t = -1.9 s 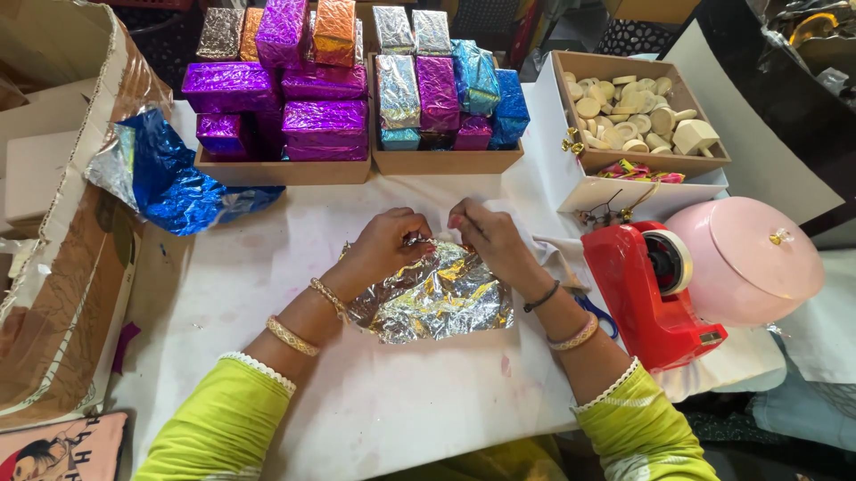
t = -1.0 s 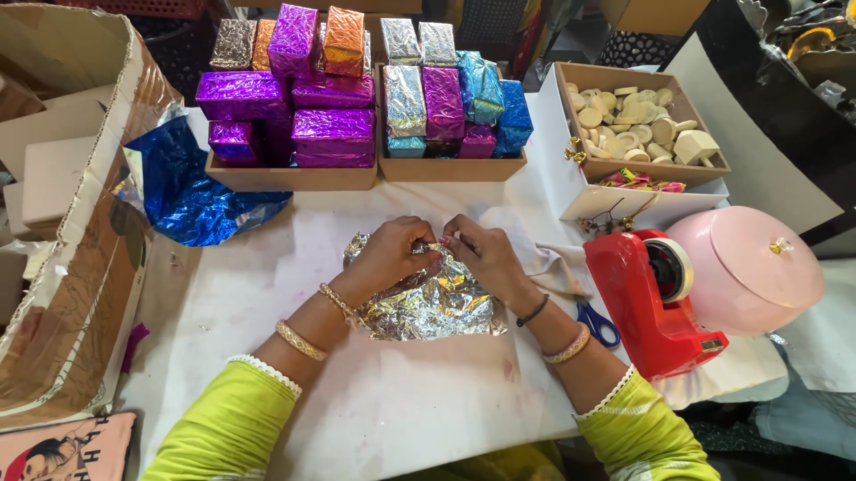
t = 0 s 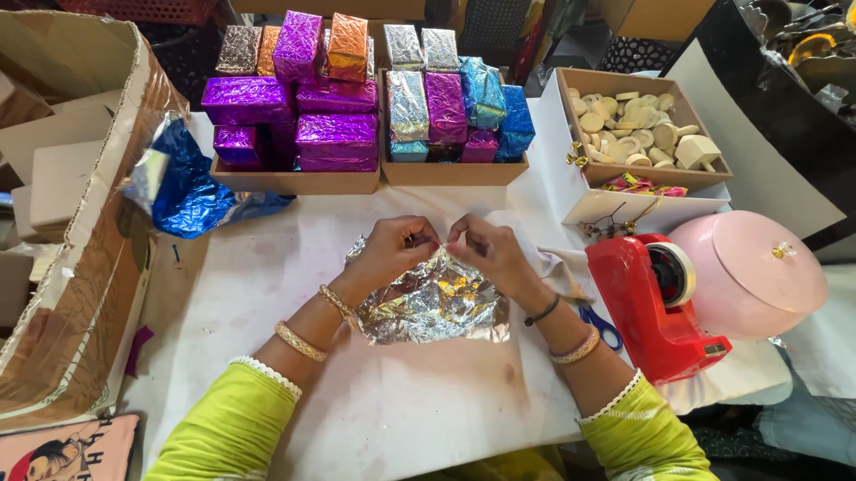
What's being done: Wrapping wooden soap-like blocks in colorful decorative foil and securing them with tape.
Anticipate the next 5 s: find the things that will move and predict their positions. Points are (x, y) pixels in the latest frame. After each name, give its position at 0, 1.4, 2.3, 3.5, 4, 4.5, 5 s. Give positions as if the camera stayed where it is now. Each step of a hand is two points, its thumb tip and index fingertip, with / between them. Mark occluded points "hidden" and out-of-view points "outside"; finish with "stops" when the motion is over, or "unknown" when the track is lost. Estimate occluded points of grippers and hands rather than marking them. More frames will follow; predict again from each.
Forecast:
orange and silver foil sheet: (431, 299) (416, 314) (409, 315) (417, 312) (418, 290) (422, 277) (419, 270)
left hand: (436, 249)/(433, 247) (379, 200)/(373, 206) (372, 197)/(377, 185) (417, 268)/(410, 238) (394, 247)/(381, 244) (381, 235)/(349, 241) (438, 280)/(431, 235)
right hand: (455, 236)/(456, 240) (433, 284)/(445, 275) (430, 284)/(443, 276) (440, 273)/(445, 258) (459, 238)/(457, 231) (469, 221)/(477, 220) (467, 221)/(469, 225)

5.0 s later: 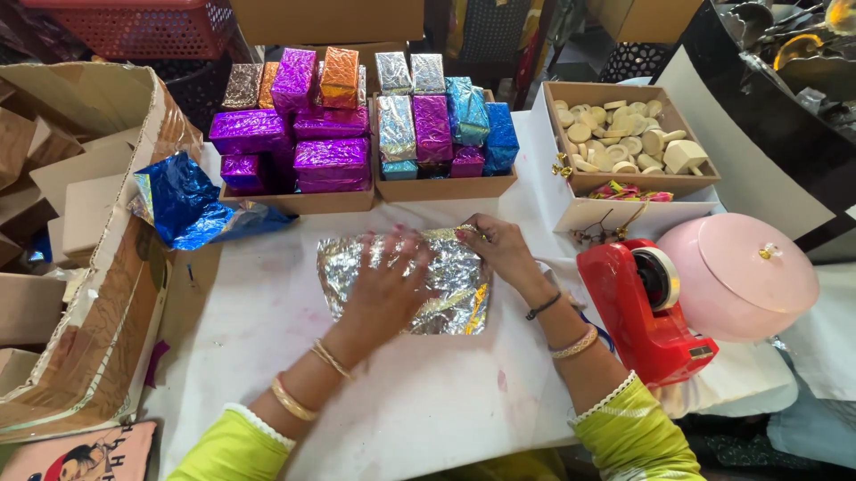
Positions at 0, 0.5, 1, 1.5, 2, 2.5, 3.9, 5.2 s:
orange and silver foil sheet: (415, 282) (414, 274) (413, 274) (415, 279) (412, 276) (406, 272) (386, 288) (390, 291)
left hand: (433, 291)/(423, 248) (444, 324)/(439, 263) (445, 336)/(437, 265) (439, 328)/(433, 265) (433, 307)/(431, 268) (467, 238)/(466, 225) (460, 255)/(461, 248) (455, 248)/(457, 241)
right hand: (461, 234)/(464, 237) (495, 206)/(496, 205) (482, 236)/(483, 215) (520, 210)/(523, 192) (485, 249)/(481, 244) (487, 239)/(483, 229) (574, 197)/(577, 198) (551, 219)/(569, 201)

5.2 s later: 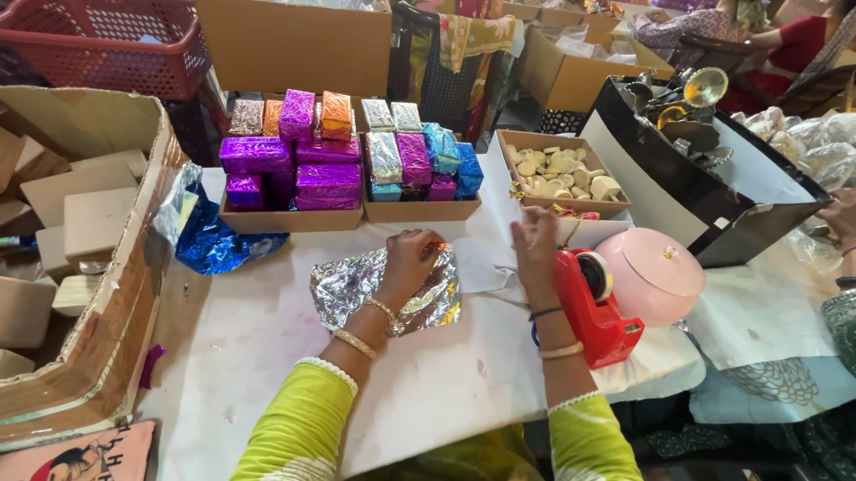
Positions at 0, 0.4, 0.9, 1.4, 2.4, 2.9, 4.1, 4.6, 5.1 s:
orange and silver foil sheet: (383, 290) (409, 290) (397, 252) (304, 222) (409, 285) (406, 272) (405, 258) stops
pale wooden block: hidden hidden (424, 282) (407, 283) (416, 253) (407, 253) (414, 272) (413, 269) (408, 266)
left hand: (439, 250)/(440, 244) (432, 250)/(429, 240) (377, 209)/(375, 208) (363, 199)/(367, 202) (389, 246)/(390, 234) (382, 246)/(378, 228) (396, 297)/(403, 257) (401, 282)/(396, 250) (368, 257)/(376, 230)
right hand: (517, 224)/(530, 208) (459, 267)/(457, 240) (473, 253)/(471, 244) (415, 302)/(406, 257) (413, 273)/(429, 235) (406, 279)/(410, 234) (434, 294)/(418, 248) (431, 289)/(419, 249) (437, 304)/(426, 274)

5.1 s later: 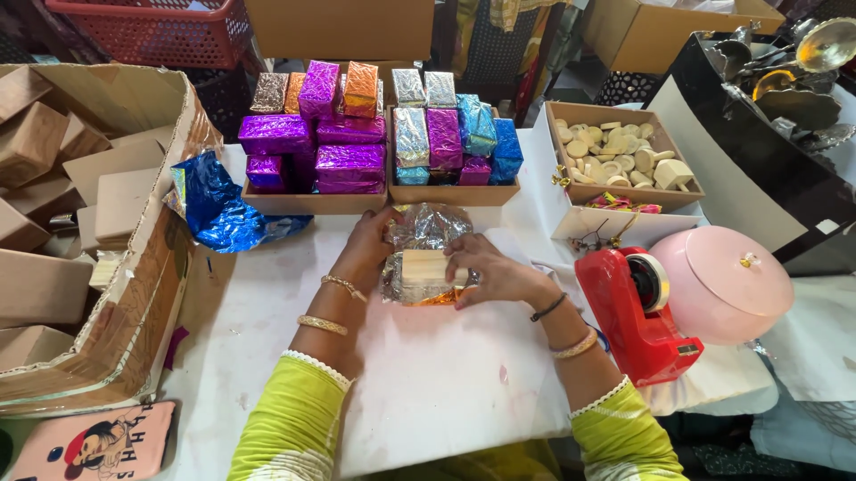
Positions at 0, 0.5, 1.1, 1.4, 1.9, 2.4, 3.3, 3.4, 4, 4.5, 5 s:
left hand: (392, 250)/(401, 222) (397, 217)/(393, 214) (432, 275)/(441, 261) (431, 293)/(441, 262) (431, 293)/(440, 256) (431, 293)/(440, 257) (441, 295)/(440, 255) (437, 287)/(432, 250) (414, 259)/(389, 210) (402, 267)/(408, 252) (402, 267)/(414, 255)
right hand: (460, 310)/(450, 276) (457, 252)/(463, 242) (454, 254)/(462, 249) (455, 248)/(461, 242) (456, 227)/(468, 207) (440, 225)/(448, 207) (452, 250)/(446, 241) (451, 252)/(447, 242) (451, 262)/(448, 247) (462, 266)/(459, 258) (471, 255)/(469, 249)

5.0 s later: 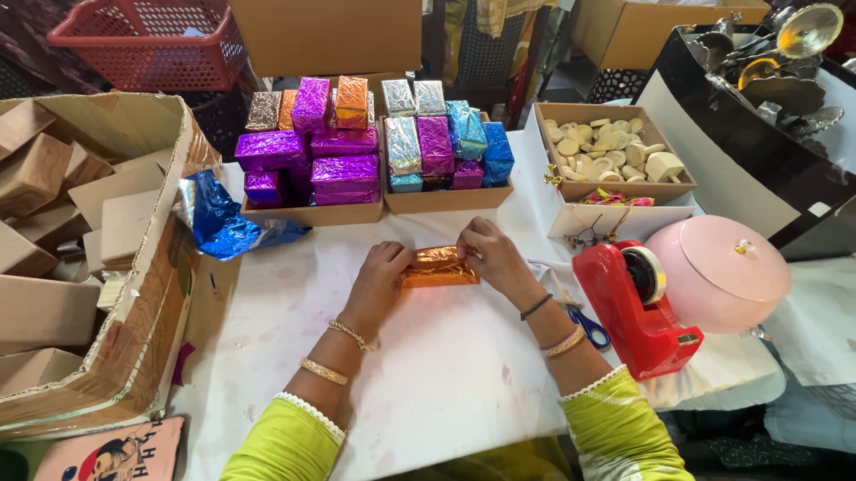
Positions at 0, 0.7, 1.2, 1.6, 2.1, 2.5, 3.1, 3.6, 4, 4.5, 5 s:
right hand: (468, 257)/(466, 251) (466, 248)/(461, 244) (465, 247)/(462, 231) (467, 265)/(459, 257) (468, 268)/(456, 261) (457, 288)/(460, 269) (457, 281)/(460, 266) stops

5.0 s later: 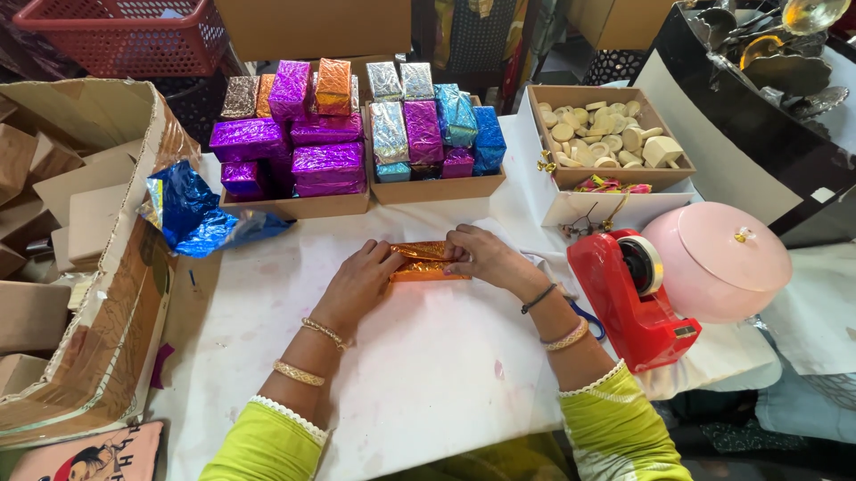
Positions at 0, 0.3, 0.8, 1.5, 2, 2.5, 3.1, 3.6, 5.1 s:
left hand: (390, 277)/(397, 262) (391, 276)/(397, 262) (391, 276)/(398, 261) (383, 274)/(389, 265) (399, 282)/(405, 265) (401, 284)/(404, 268) (398, 283)/(404, 265) (398, 284)/(401, 270) (375, 257)/(371, 244)
right hand: (448, 273)/(453, 257) (449, 272)/(454, 256) (448, 273)/(454, 257) (448, 273)/(455, 259) (448, 274)/(454, 261) (460, 238)/(471, 237) (451, 253)/(459, 226) (449, 252)/(458, 231) (446, 267)/(433, 261)

